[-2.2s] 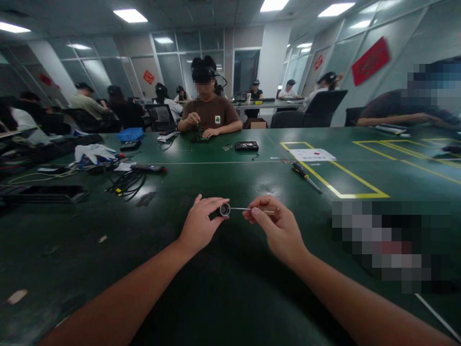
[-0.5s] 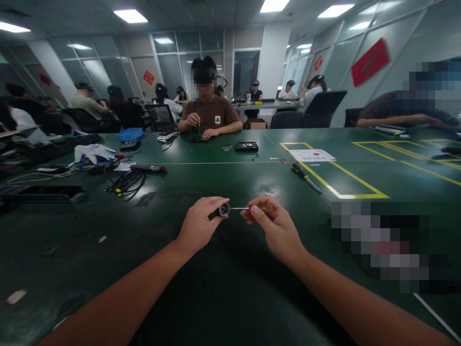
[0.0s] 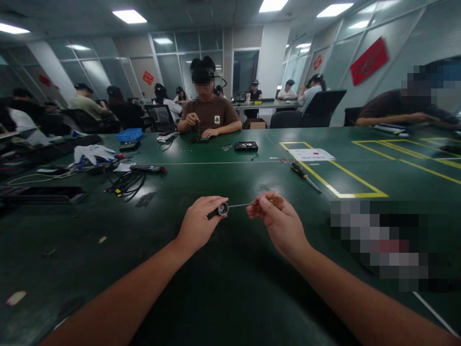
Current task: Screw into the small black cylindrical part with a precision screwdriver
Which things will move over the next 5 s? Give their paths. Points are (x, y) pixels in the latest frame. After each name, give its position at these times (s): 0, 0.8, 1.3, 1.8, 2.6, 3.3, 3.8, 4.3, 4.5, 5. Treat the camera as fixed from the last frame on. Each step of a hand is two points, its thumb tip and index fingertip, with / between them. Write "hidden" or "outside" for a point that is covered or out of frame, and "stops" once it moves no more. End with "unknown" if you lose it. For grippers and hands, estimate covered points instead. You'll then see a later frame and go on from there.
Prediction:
precision screwdriver with clear handle: (252, 204) (253, 208) (251, 205) (252, 208) (250, 204) (252, 213) stops
left hand: (222, 213)/(228, 200) (223, 213)/(229, 201) (222, 212)/(227, 199) (223, 212)/(228, 199) (223, 212)/(227, 199) (224, 214)/(232, 204) stops
right hand: (259, 196)/(258, 201) (250, 206)/(249, 208) (257, 197)/(256, 202) (251, 206)/(251, 207) (259, 197)/(257, 201) (246, 214)/(245, 213) (246, 213)/(245, 215) stops

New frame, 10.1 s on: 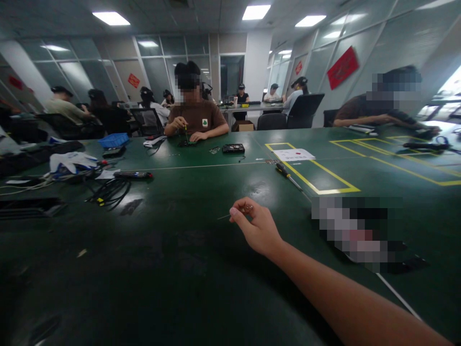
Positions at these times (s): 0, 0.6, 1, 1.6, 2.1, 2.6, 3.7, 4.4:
small black cylindrical part with silver rim: hidden hidden (136, 200) (220, 221) stops
precision screwdriver with clear handle: (236, 213) (238, 210) (245, 205) (251, 213) (245, 214) stops
right hand: (232, 210)/(233, 214) (234, 207)/(234, 212) (243, 202)/(242, 206) (249, 206)/(249, 217) (242, 209)/(243, 218) stops

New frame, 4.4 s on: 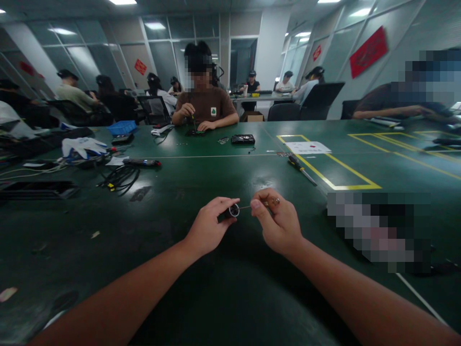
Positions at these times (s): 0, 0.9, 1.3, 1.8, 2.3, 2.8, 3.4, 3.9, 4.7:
small black cylindrical part with silver rim: (230, 211) (225, 206) (225, 207) (225, 209) (222, 205) stops
precision screwdriver with clear handle: (259, 205) (257, 196) (256, 199) (255, 197) (255, 197) (255, 200) (252, 197) (254, 199) (250, 201)
left hand: (232, 218)/(241, 201) (226, 211)/(234, 195) (226, 212)/(236, 196) (225, 211)/(236, 196) (224, 208)/(233, 194) stops
right hand: (253, 199)/(254, 208) (261, 185)/(260, 192) (254, 193)/(253, 200) (256, 188)/(255, 194) (258, 190)/(255, 192) (252, 197)/(251, 199) (254, 186)/(250, 193) stops

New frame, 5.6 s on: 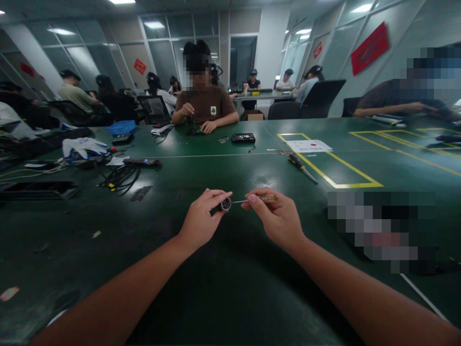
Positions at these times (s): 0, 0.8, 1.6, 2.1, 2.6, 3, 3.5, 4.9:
small black cylindrical part with silver rim: (223, 205) (224, 206) (221, 203) (221, 208) (223, 205) (223, 205) (223, 205) (243, 238)
precision screwdriver with clear handle: (254, 200) (257, 196) (253, 199) (252, 196) (253, 197) (251, 209) (253, 201) (263, 195)
left hand: (223, 207)/(232, 193) (222, 207)/(234, 196) (222, 206)/(229, 196) (222, 208)/(231, 200) (223, 208)/(230, 198) (225, 208)/(232, 197) (222, 208)/(230, 198) (228, 232)/(244, 225)
right hand: (248, 195)/(245, 198) (258, 179)/(258, 191) (249, 193)/(249, 198) (253, 184)/(251, 196) (252, 189)/(250, 196) (241, 209)/(239, 209) (246, 199)/(243, 202) (262, 188)/(259, 193)

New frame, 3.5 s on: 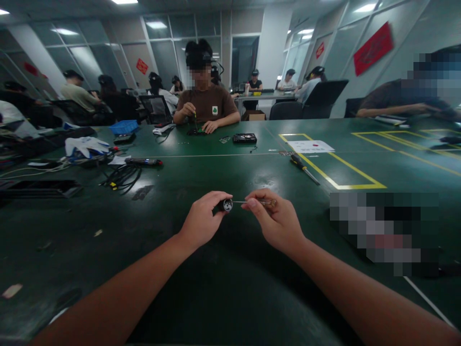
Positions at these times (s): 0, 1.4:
small black cylindrical part with silver rim: (225, 206) (245, 238)
precision screwdriver with clear handle: (255, 202) (265, 195)
left hand: (224, 208)/(232, 198) (230, 233)/(246, 226)
right hand: (248, 200)/(246, 203) (265, 189)/(261, 194)

